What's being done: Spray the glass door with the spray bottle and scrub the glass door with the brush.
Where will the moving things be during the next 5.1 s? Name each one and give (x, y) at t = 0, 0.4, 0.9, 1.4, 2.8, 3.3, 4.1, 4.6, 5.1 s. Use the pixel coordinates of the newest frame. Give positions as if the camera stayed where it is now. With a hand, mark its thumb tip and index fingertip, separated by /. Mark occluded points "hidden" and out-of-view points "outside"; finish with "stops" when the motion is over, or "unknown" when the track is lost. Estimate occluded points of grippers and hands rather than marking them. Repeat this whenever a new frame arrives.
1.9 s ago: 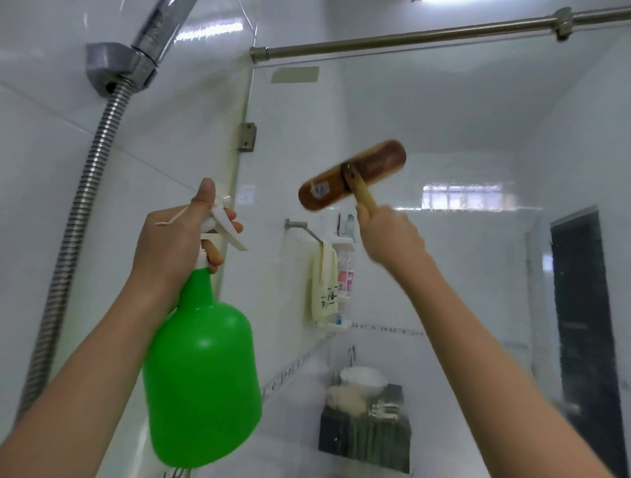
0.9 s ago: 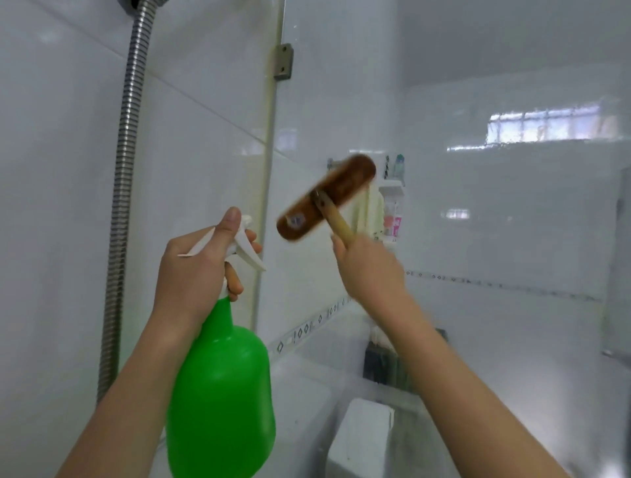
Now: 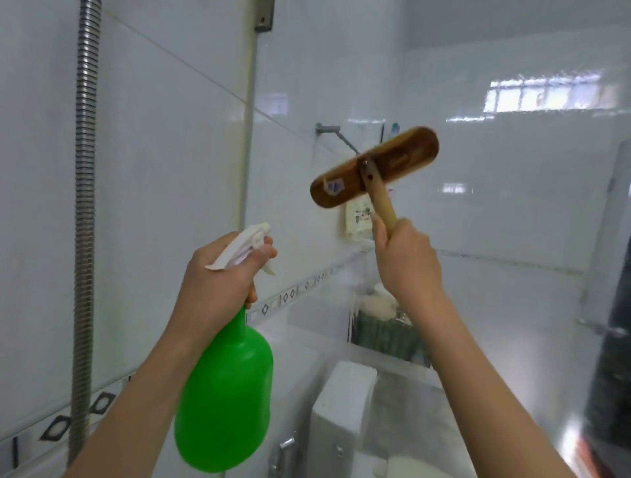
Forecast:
green spray bottle: (225, 373) (253, 390) outside outside outside outside outside outside outside
wooden scrub brush: (373, 177) (429, 199) (459, 245) (473, 321) (413, 317) (367, 348) (282, 291) (289, 312) (387, 370)
left hand: (263, 244)/(270, 241) (282, 248)/(296, 262) (324, 314)/(342, 330) (360, 384)/(368, 414) (311, 404)/(330, 408) (244, 386)/(269, 393) (197, 386)/(224, 392) (193, 374)/(220, 382) (254, 361)/(276, 372)
right hand: (372, 214)/(382, 239) (424, 238)/(430, 266) (455, 289)/(454, 312) (465, 355)/(451, 387) (409, 362)/(413, 382) (370, 398)/(379, 419) (289, 329)/(304, 346) (295, 352)/(308, 366) (382, 416)/(378, 429)

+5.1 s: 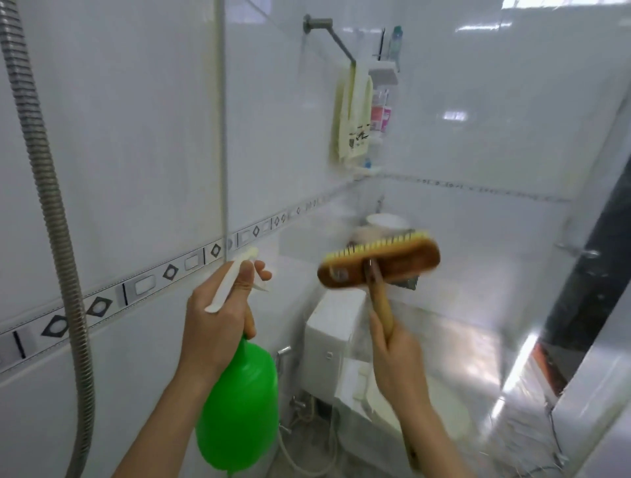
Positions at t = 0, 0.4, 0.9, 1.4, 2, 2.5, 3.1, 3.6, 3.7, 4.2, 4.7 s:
green spray bottle: (240, 382) (292, 370) (342, 366) (361, 366) (400, 363) (440, 350) (446, 336) (377, 338) (364, 349) (330, 400) (333, 450)
wooden scrub brush: (376, 274) (455, 262) (500, 292) (543, 202) outside outside outside (561, 158) (568, 74) (473, 204) (453, 300)
left hand: (244, 261)/(267, 272) (298, 249)/(321, 259) (354, 234)/(377, 250) (380, 226)/(400, 244) (422, 229)/(442, 245) (464, 210)/(486, 225) (464, 204)/(482, 222) (384, 218)/(411, 230) (374, 226)/(400, 240) (340, 283)/(360, 299) (347, 321)/(363, 338)
right hand: (370, 310)/(365, 325) (443, 299)/(436, 332) (483, 325)/(472, 364) (518, 236)/(513, 282) outside outside (615, 253)/(602, 308) (528, 197)/(517, 243) (540, 119)/(529, 173) (456, 245)/(448, 276) (441, 341)/(436, 371)

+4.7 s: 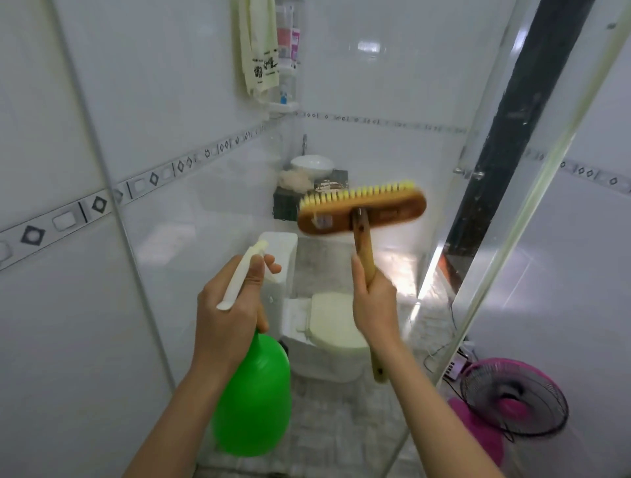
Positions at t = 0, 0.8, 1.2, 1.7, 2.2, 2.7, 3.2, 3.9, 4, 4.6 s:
green spray bottle: (255, 375) (284, 407) (304, 401) (316, 397) (324, 397) (347, 398) (374, 419) (351, 431) (326, 438) (202, 403)
wooden scrub brush: (362, 221) (393, 210) (414, 221) (428, 265) (428, 305) (446, 302) (425, 314) (379, 266) (382, 280) (228, 233)
left hand: (255, 253)/(276, 269) (285, 294)/(302, 302) (308, 293)/(323, 298) (321, 291)/(336, 298) (330, 293)/(344, 298) (346, 300)/(361, 303) (356, 319)/(366, 320) (313, 321)/(319, 317) (284, 322)/(293, 313) (173, 290)/(197, 302)
right hand: (354, 260)/(352, 287) (382, 247)/(379, 279) (401, 259)/(402, 293) (417, 297)/(414, 328) (419, 332)/(417, 364) (438, 331)/(432, 365) (427, 347)/(423, 370) (391, 302)/(393, 322) (392, 314)/(394, 338) (243, 264)/(264, 279)

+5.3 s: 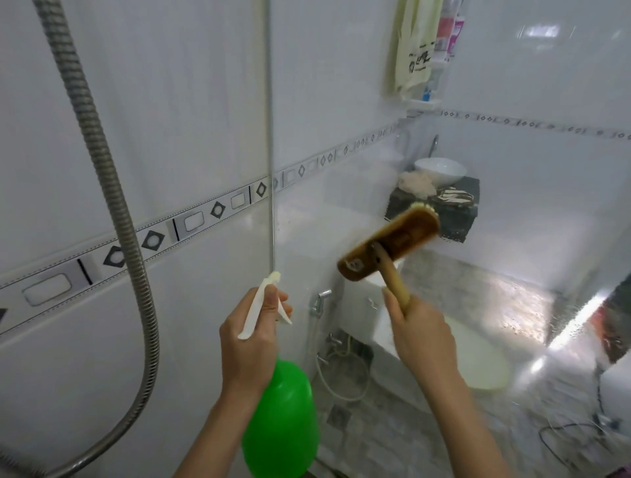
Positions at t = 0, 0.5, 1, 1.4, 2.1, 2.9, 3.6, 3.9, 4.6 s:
green spray bottle: (283, 396) (283, 386) (313, 397) (349, 423) outside (381, 455) (378, 462) (378, 465) (386, 459)
wooden scrub brush: (384, 254) (373, 260) (407, 261) (455, 266) (535, 298) (522, 417) (515, 416) (499, 418) (521, 445)
left hand: (266, 289)/(286, 301) (276, 281)/(295, 287) (308, 286)/(327, 289) (343, 296)/(360, 305) (424, 365)/(435, 370) (413, 395)/(419, 397) (401, 412)/(411, 418) (401, 413)/(411, 421) (410, 411)/(421, 410)
right hand: (385, 290)/(393, 315) (376, 295)/(388, 319) (410, 297)/(413, 322) (455, 306)/(449, 336) (538, 346)/(534, 364) (504, 429)/(528, 425) (503, 427)/(524, 414) (487, 430)/(508, 420) (502, 453)/(528, 450)

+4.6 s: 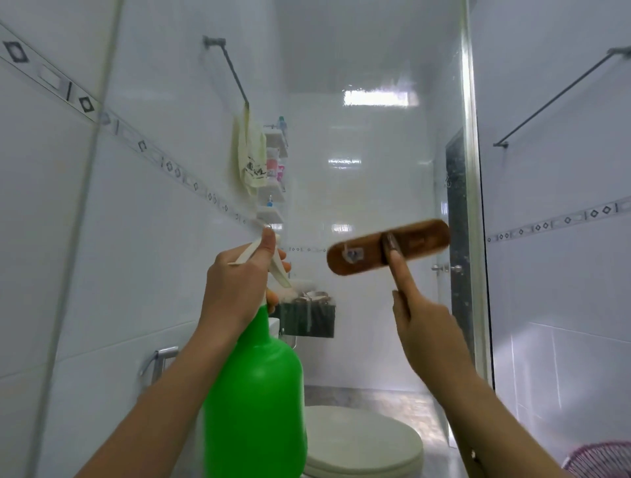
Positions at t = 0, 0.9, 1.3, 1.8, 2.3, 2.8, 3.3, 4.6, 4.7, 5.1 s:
green spray bottle: (255, 386) (298, 404) (276, 419) (183, 426) (75, 413) (16, 375) outside outside outside outside
wooden scrub brush: (391, 250) (438, 273) (427, 277) (345, 245) (289, 207) (249, 241) (193, 240) (136, 193) (129, 147) (149, 133)
left hand: (266, 226)/(284, 251) (306, 237)/(323, 264) (285, 246)/(305, 272) (205, 240)/(229, 266) (123, 224)/(154, 254) (65, 188)/(103, 227) outside/(34, 199) outside/(5, 211) outside/(4, 212) outside/(14, 211)
right hand: (389, 293)/(397, 244) (436, 315)/(438, 266) (424, 323)/(428, 272) (352, 280)/(350, 234) (298, 242)/(294, 199) (262, 278)/(253, 226) (203, 286)/(192, 235) (156, 227)/(132, 182) (147, 174)/(124, 133) (161, 159)/(142, 119)

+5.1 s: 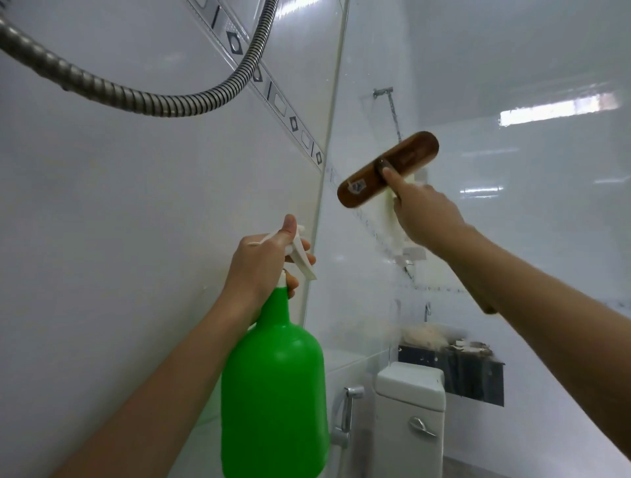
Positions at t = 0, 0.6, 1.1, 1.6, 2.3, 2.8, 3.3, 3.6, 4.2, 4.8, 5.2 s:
green spray bottle: (273, 375) (281, 408) outside outside outside outside outside outside outside hidden hidden
wooden scrub brush: (388, 172) (444, 290) (445, 475) outside outside outside outside outside outside outside outside
left hand: (291, 212)/(310, 248) (308, 244)/(323, 278) (280, 463)/outside outside outside outside outside outside outside outside outside
right hand: (397, 196)/(383, 160) (461, 344)/(453, 284) outside outside outside outside outside outside outside outside outside

